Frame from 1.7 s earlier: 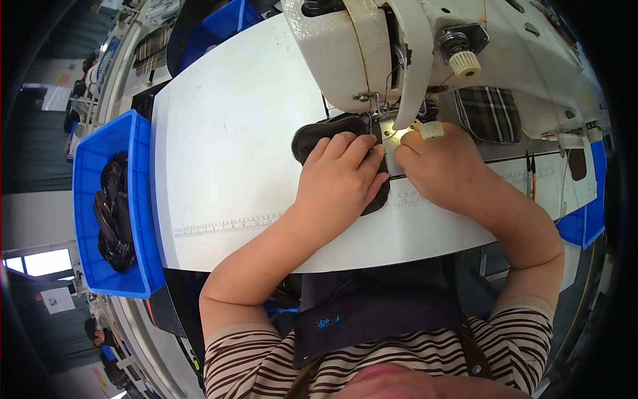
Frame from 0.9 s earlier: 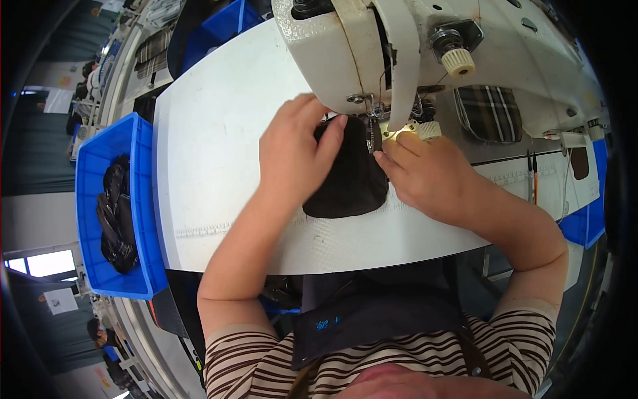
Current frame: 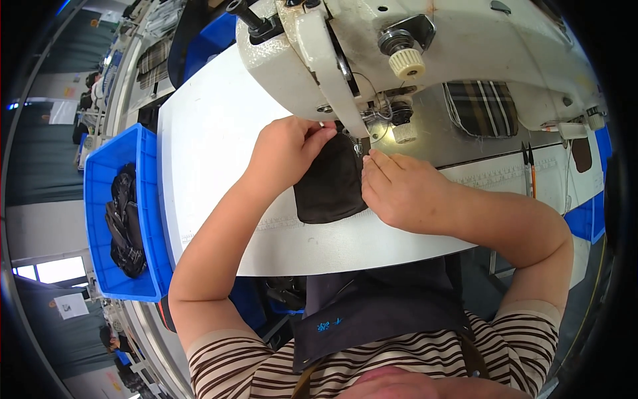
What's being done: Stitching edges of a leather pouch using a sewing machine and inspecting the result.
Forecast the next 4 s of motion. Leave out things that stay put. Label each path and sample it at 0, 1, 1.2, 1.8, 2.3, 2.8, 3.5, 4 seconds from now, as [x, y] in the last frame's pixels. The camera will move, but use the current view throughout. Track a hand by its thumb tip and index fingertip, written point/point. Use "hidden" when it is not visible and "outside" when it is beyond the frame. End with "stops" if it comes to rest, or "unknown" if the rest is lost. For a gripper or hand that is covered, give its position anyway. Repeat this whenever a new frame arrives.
dark zippered pouch with grey lining: [331, 180] [329, 182] [331, 182] [328, 174] [343, 184] [342, 181] [347, 172] [348, 162]
left hand: [330, 135]/[324, 128] [358, 128]/[354, 109] [359, 126]/[353, 109] [346, 122]/[348, 107] [344, 146]/[340, 129] [358, 158]/[359, 137] [355, 144]/[353, 126] [358, 136]/[355, 122]
right hand: [381, 193]/[375, 178] [386, 192]/[380, 178] [387, 192]/[382, 179] [385, 187]/[383, 175] [386, 188]/[383, 173] [386, 183]/[382, 169] [389, 174]/[376, 152] [389, 164]/[377, 146]

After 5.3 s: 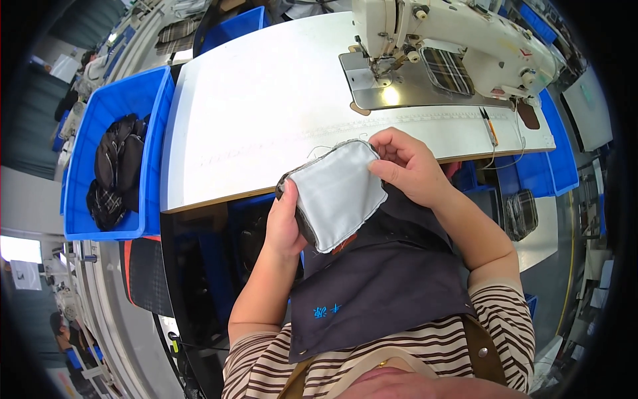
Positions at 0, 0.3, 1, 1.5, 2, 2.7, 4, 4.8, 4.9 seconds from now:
dark zippered pouch with grey lining: [334, 195] [330, 199] [334, 204] [327, 200] [346, 196] [351, 184] [295, 123] [307, 121] [304, 112]
left hand: [283, 177]/[318, 164] [283, 182]/[314, 168] [285, 188]/[310, 174] [297, 200]/[304, 175] [327, 200]/[331, 200] [332, 201]/[329, 199] [289, 130]/[298, 138] [299, 119]/[308, 128] [296, 108]/[305, 118]
right hand: [368, 168]/[364, 155] [361, 154]/[362, 144] [378, 166]/[367, 166] [360, 185]/[357, 176] [367, 192]/[359, 188] [369, 187]/[373, 180] [334, 126]/[331, 131] [335, 143]/[337, 125] [332, 132]/[334, 116]

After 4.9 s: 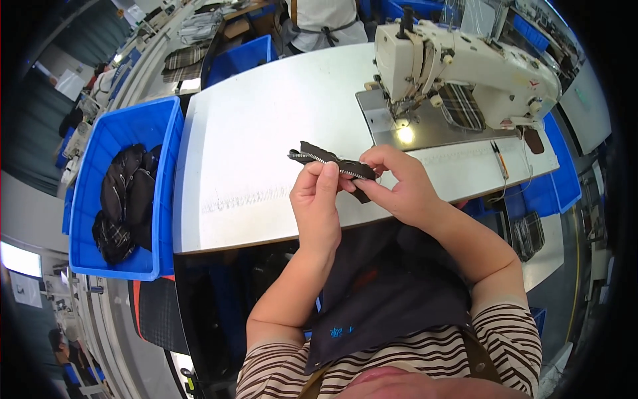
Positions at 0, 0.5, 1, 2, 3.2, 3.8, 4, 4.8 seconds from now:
dark zippered pouch with grey lining: [334, 165] [328, 110] [326, 108] [330, 102] [322, 114] [328, 115] [329, 116] [332, 119]
left hand: [327, 162]/[336, 173] [327, 93]/[332, 102] [349, 120]/[344, 120] [344, 114]/[345, 117] [345, 120]/[345, 130] [332, 107]/[333, 114] [337, 108]/[338, 116] [332, 106]/[337, 113]
right hand: [360, 184]/[363, 169] [346, 129]/[351, 127] [352, 141]/[352, 137] [348, 129]/[360, 120] [349, 138]/[356, 136] [353, 119]/[357, 119] [355, 123]/[356, 123] [361, 112]/[353, 128]

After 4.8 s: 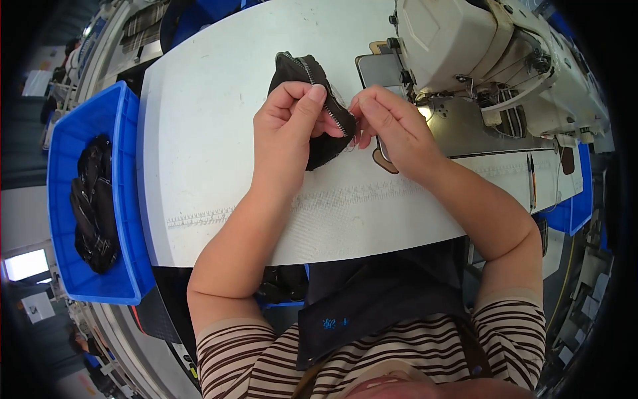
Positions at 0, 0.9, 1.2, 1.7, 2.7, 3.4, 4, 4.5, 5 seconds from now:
dark zippered pouch with grey lining: [314, 108] [283, 181] [297, 269] [306, 205] [320, 215] [312, 214] [322, 188] [356, 189] [346, 202]
orange-handled thread snips: [531, 180] [531, 180] [531, 180] [531, 180] [531, 180] [531, 180] [531, 180] [533, 167] [380, 234]
left hand: [315, 87]/[323, 96] [224, 150]/[247, 157] [224, 253]/[243, 250] [258, 217]/[271, 211] [292, 224]/[301, 216] [284, 229]/[292, 206] [318, 208]/[317, 198] [331, 216]/[333, 209] [336, 223]/[338, 216]
right hand: [364, 100]/[348, 120] [348, 102]/[349, 114] [334, 130]/[336, 127] [342, 192]/[345, 188] [339, 207]/[346, 207] [341, 202]/[349, 204] [343, 189]/[352, 180] [527, 170]/[534, 160] [401, 214]/[393, 196]

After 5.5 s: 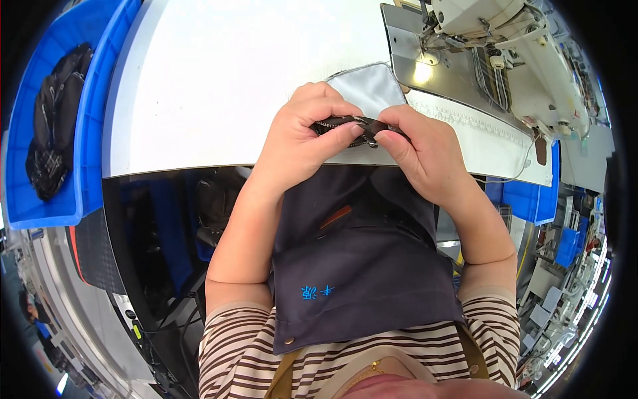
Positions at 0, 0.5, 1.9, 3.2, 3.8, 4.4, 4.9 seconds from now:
dark zippered pouch with grey lining: [363, 103] [363, 103] [364, 103] [364, 104] [362, 117] [353, 114] [206, 212]
orange-handled thread snips: [387, 128] [386, 128] [387, 128] [385, 124] [473, 117] [494, 146] hidden
left hand: [355, 132]/[359, 121] [357, 135]/[361, 124] [354, 137]/[359, 123] [354, 127]/[358, 121] [331, 140]/[340, 109] [316, 171]/[327, 144] [169, 203]/[174, 200]
right hand: [374, 137]/[382, 127] [373, 138]/[383, 127] [375, 137]/[383, 127] [374, 133]/[381, 124] [468, 115]/[475, 107] [444, 126]/[452, 111] [483, 129]/[487, 117]

